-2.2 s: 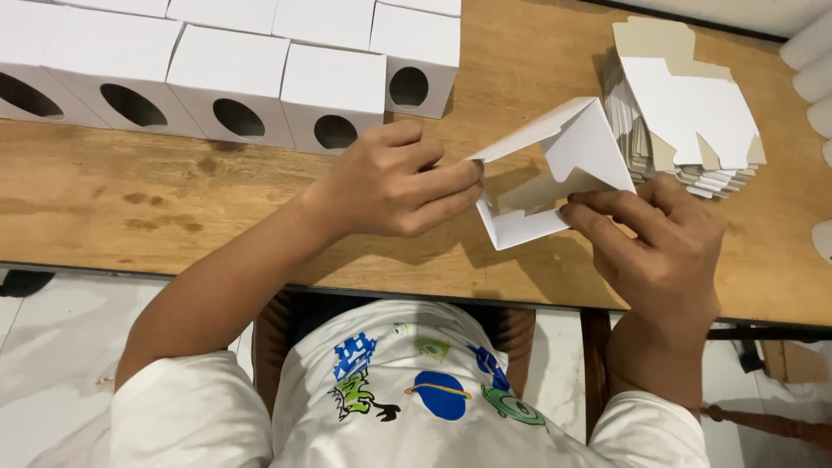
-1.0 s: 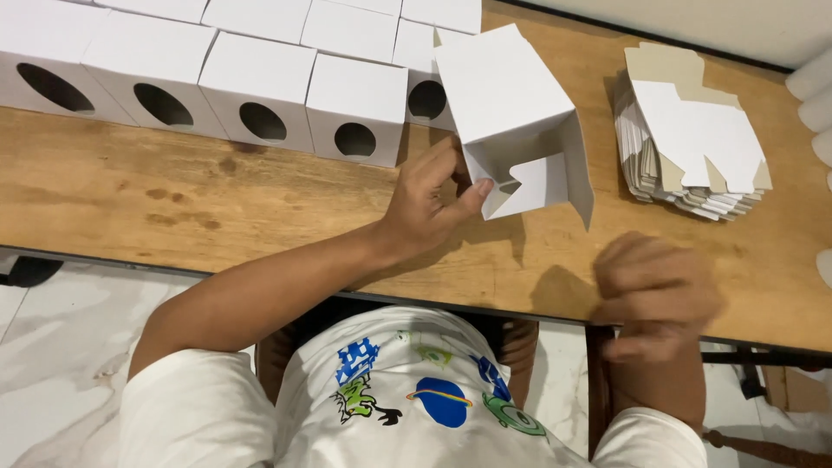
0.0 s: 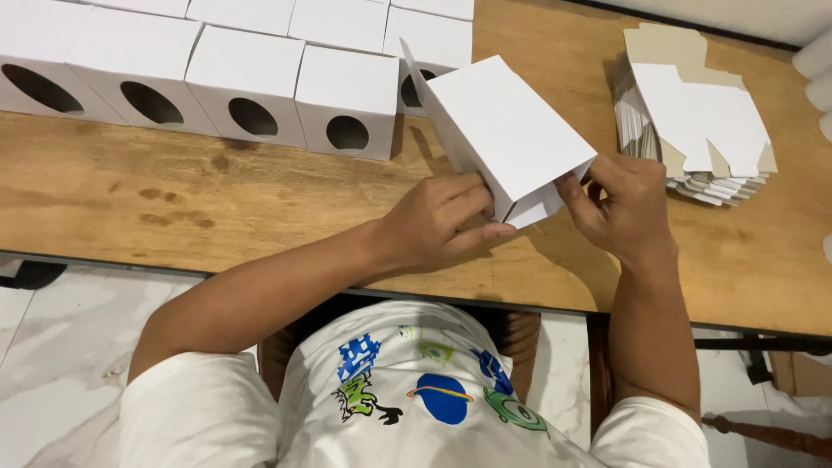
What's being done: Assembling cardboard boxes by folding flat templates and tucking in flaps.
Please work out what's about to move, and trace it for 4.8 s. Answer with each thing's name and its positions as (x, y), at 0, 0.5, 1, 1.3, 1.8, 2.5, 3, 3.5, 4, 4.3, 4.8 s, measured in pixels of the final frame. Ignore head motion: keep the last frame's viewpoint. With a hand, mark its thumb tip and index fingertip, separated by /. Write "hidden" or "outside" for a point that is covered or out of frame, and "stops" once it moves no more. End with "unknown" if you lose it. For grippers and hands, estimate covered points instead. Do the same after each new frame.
white cardboard box with oval window: (507, 139) (508, 138) (495, 129) (502, 113) (504, 157) (498, 160) (503, 155) (500, 154) (495, 151) (492, 151) (487, 142)
left hand: (509, 229)/(484, 218) (502, 217)/(476, 209) (501, 213)/(474, 207) (502, 202)/(473, 197) (496, 202)/(465, 207) (499, 204)/(479, 194) (501, 205)/(483, 187) (504, 202)/(495, 174) (498, 199)/(487, 177) (495, 201)/(483, 177) (487, 192)/(474, 182)
right hand: (565, 172)/(577, 189) (574, 171)/(593, 202) (549, 173)/(566, 189) (545, 175)/(558, 183) (542, 169)/(551, 149) (542, 166)/(537, 146) (549, 164)/(544, 144) (560, 155)/(552, 137) (549, 161)/(525, 160) (549, 160)/(524, 152) (527, 166)/(528, 153)

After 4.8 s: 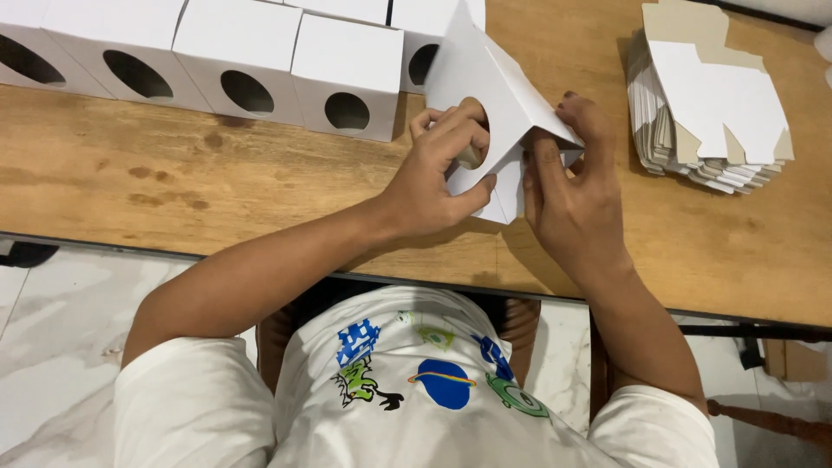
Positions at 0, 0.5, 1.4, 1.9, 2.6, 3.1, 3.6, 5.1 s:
white cardboard box with oval window: (497, 122) (497, 126) (518, 126) (530, 121) (533, 113) (532, 114) (536, 117) (557, 103)
left hand: (495, 175)/(482, 165) (482, 176)/(480, 170) (502, 169)/(504, 108) (513, 178)/(520, 141) (504, 170)/(514, 149) (510, 189)/(513, 151) (500, 187)/(503, 159) (489, 146)/(491, 140)
right hand: (538, 149)/(540, 135) (534, 144)/(527, 142) (539, 165)/(563, 138) (557, 146)/(603, 103) (549, 162)/(639, 85) (561, 159)/(611, 114) (551, 173)/(577, 145) (571, 175)/(593, 114)

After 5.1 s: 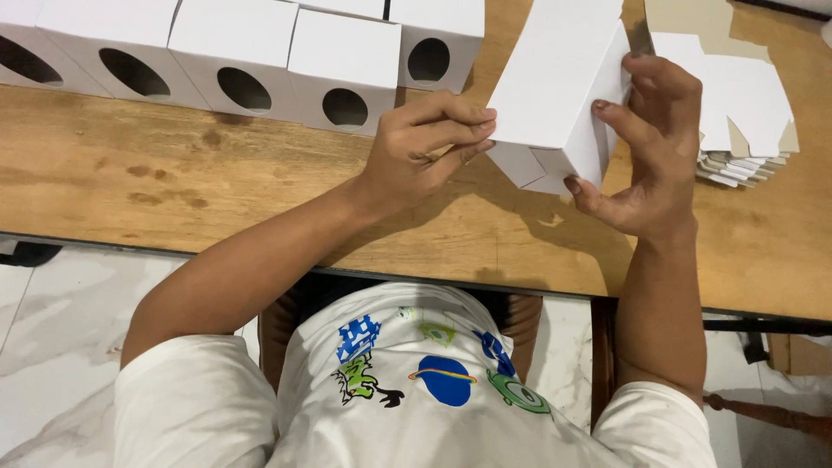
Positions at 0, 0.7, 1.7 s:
white cardboard box with oval window: (559, 96) (521, 106) (515, 119)
left hand: (490, 141)/(493, 134) (508, 166)/(472, 53) (495, 132)/(475, 92)
right hand: (573, 170)/(596, 108) (499, 220)/(506, 157) (543, 156)/(516, 139)

